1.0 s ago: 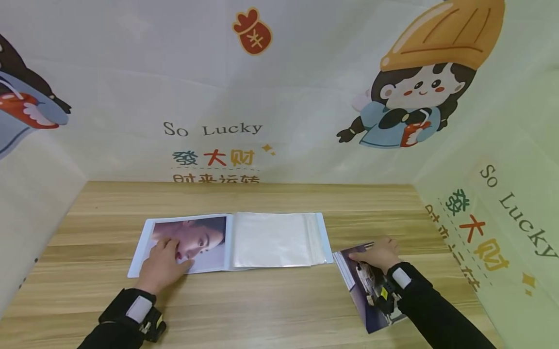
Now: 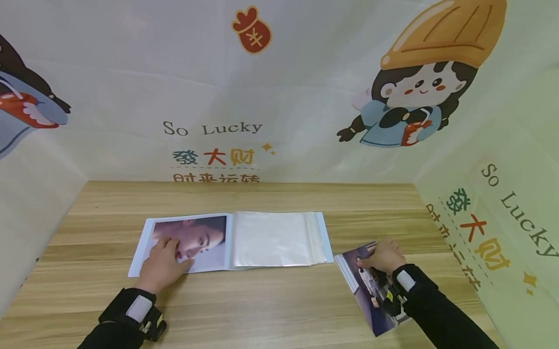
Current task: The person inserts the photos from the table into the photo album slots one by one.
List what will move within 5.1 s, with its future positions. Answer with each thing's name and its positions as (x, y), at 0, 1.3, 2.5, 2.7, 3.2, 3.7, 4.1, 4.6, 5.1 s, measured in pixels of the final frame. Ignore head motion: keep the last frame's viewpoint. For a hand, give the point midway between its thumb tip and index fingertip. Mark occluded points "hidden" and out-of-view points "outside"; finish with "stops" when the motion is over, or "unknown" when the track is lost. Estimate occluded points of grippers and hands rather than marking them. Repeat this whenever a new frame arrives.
purple photo of a person in white: (374, 288) hidden (269, 230) (253, 224) (209, 220) (198, 225) (189, 229) (197, 231) (209, 232)
left hand: (186, 247) (193, 238) (242, 213) (228, 210) (182, 210) unknown

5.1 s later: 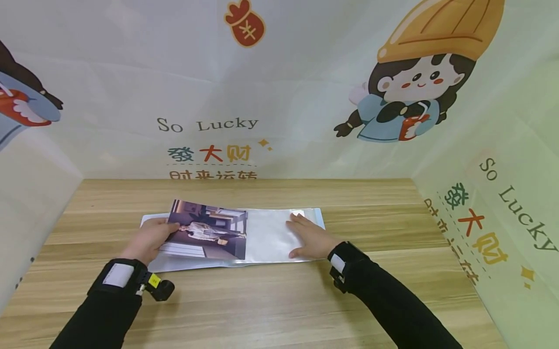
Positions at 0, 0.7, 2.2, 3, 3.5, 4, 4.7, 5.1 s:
purple photo of a person in white: (206, 231) (244, 234) (271, 236) (279, 237) stops
light blue photo album: (229, 238) (229, 238) (229, 238) (229, 238) (229, 235) (231, 232) (240, 229) (262, 230)
left hand: (178, 221) (215, 229) (232, 231) (186, 250) (146, 246) (163, 231) (210, 218) (235, 218)

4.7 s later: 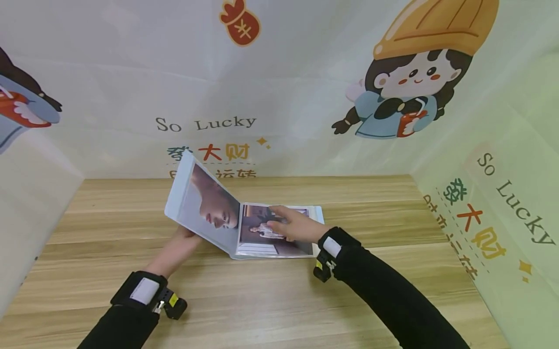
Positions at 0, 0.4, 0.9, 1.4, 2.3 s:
light blue photo album: (239, 227) (261, 227) (279, 221) (285, 225) hidden
left hand: (210, 217) (235, 216) (245, 225) (245, 233) unknown
right hand: (264, 212) (262, 186) (283, 170) (309, 193) unknown

